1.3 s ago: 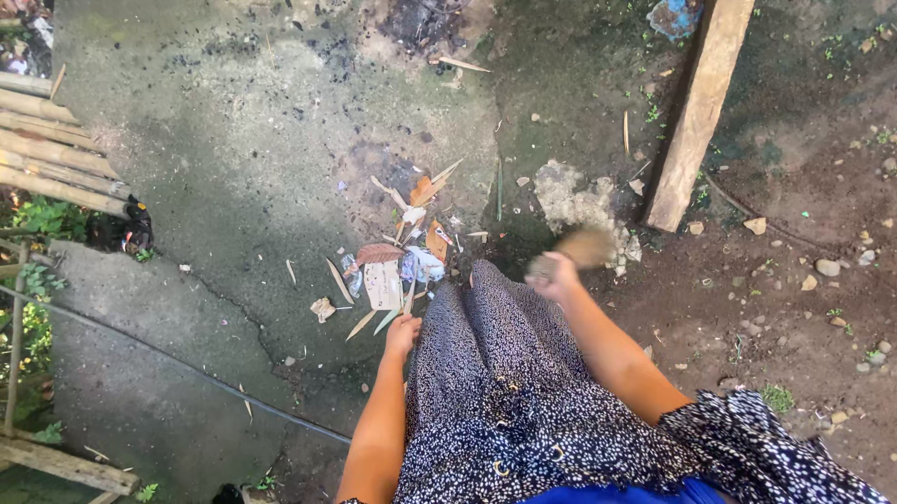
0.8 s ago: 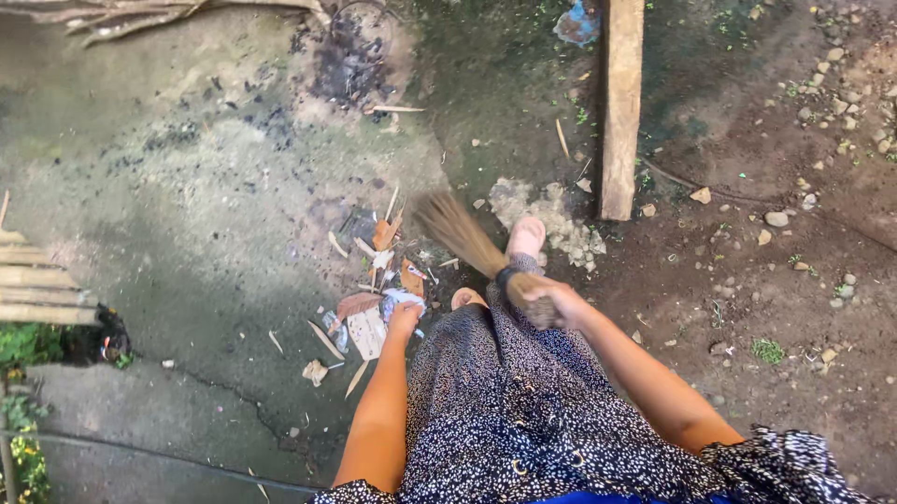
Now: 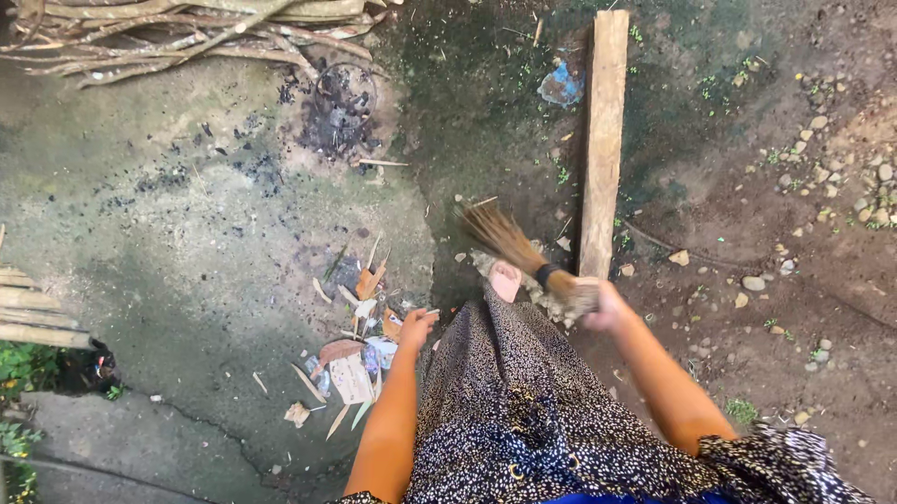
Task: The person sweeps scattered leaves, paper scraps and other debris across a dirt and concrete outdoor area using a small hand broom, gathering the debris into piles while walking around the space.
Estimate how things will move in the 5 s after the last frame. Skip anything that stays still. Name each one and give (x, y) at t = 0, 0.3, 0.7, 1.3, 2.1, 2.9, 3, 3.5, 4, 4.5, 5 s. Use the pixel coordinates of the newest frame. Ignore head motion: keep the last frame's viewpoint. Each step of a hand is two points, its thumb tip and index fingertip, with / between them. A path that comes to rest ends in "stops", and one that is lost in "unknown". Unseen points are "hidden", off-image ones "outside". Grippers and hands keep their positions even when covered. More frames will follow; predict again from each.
stick hand broom: (530, 258) (591, 205) (439, 242) (475, 178) (551, 34) outside outside (441, 41) (488, 14) (402, 163) (461, 115)
narrow tan dry leaf: (484, 203) (418, 224) (337, 251) (230, 274) stops
left hand: (443, 304)/(432, 296) (444, 298)/(434, 292) (430, 284)/(427, 283) (407, 237)/(405, 242) (442, 221)/(438, 226) (461, 243)/(450, 252) (457, 239)/(447, 249) (471, 258)/(463, 266) (428, 260)/(419, 267) (424, 297)/(418, 307) (410, 301)/(412, 309)
right hand: (564, 277)/(556, 283) (582, 239)/(582, 238) (476, 249)/(466, 271) (511, 214)/(513, 194) (538, 61)/(541, 70) outside outside (455, 62)/(460, 57) (480, 40)/(482, 58) (435, 142)/(438, 157) (432, 122)/(431, 134)

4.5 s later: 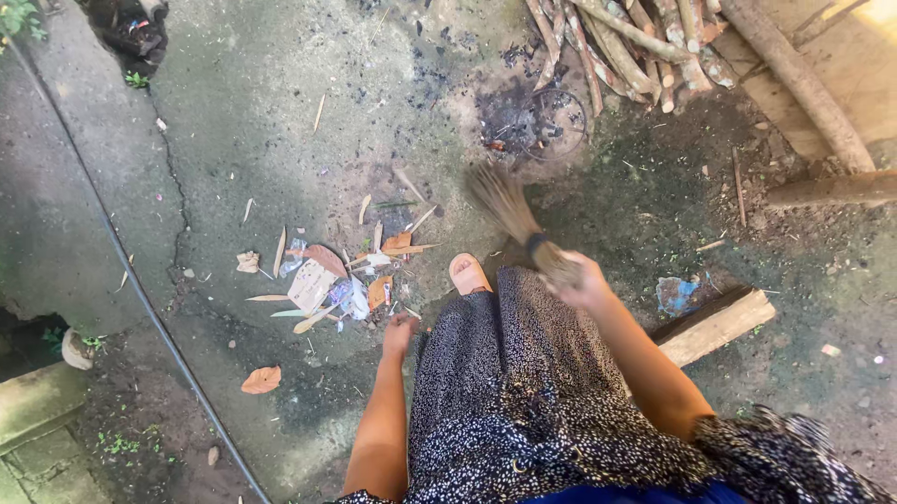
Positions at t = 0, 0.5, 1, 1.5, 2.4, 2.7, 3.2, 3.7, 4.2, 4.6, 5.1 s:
stick hand broom: (521, 227) (596, 256) (458, 214) (475, 177) (477, 128) (486, 131) (510, 124) (548, 156) (585, 119) (573, 165) (552, 156)
thin wire ring: (549, 123) (549, 123) (549, 123) (549, 123) (537, 134) (567, 160) (738, 148) (741, 131) stops
left hand: (422, 311)/(410, 304) (411, 304)/(405, 303) (490, 235)/(493, 246) (518, 234)/(503, 225) (520, 182)/(508, 180) (522, 185)/(507, 184) (540, 185)/(526, 181) (561, 228)/(553, 226) (479, 275)/(473, 276) (466, 278)/(467, 286) (469, 248)/(464, 245)
right hand: (559, 249)/(546, 253) (574, 232)/(563, 237) (482, 261)/(480, 248) (570, 210)/(579, 193) (560, 132)/(567, 143) (590, 177)/(587, 188) (709, 175)/(695, 178) (565, 252)/(567, 229) (594, 220)/(615, 175) (577, 222)/(596, 200) (546, 201)/(567, 183)

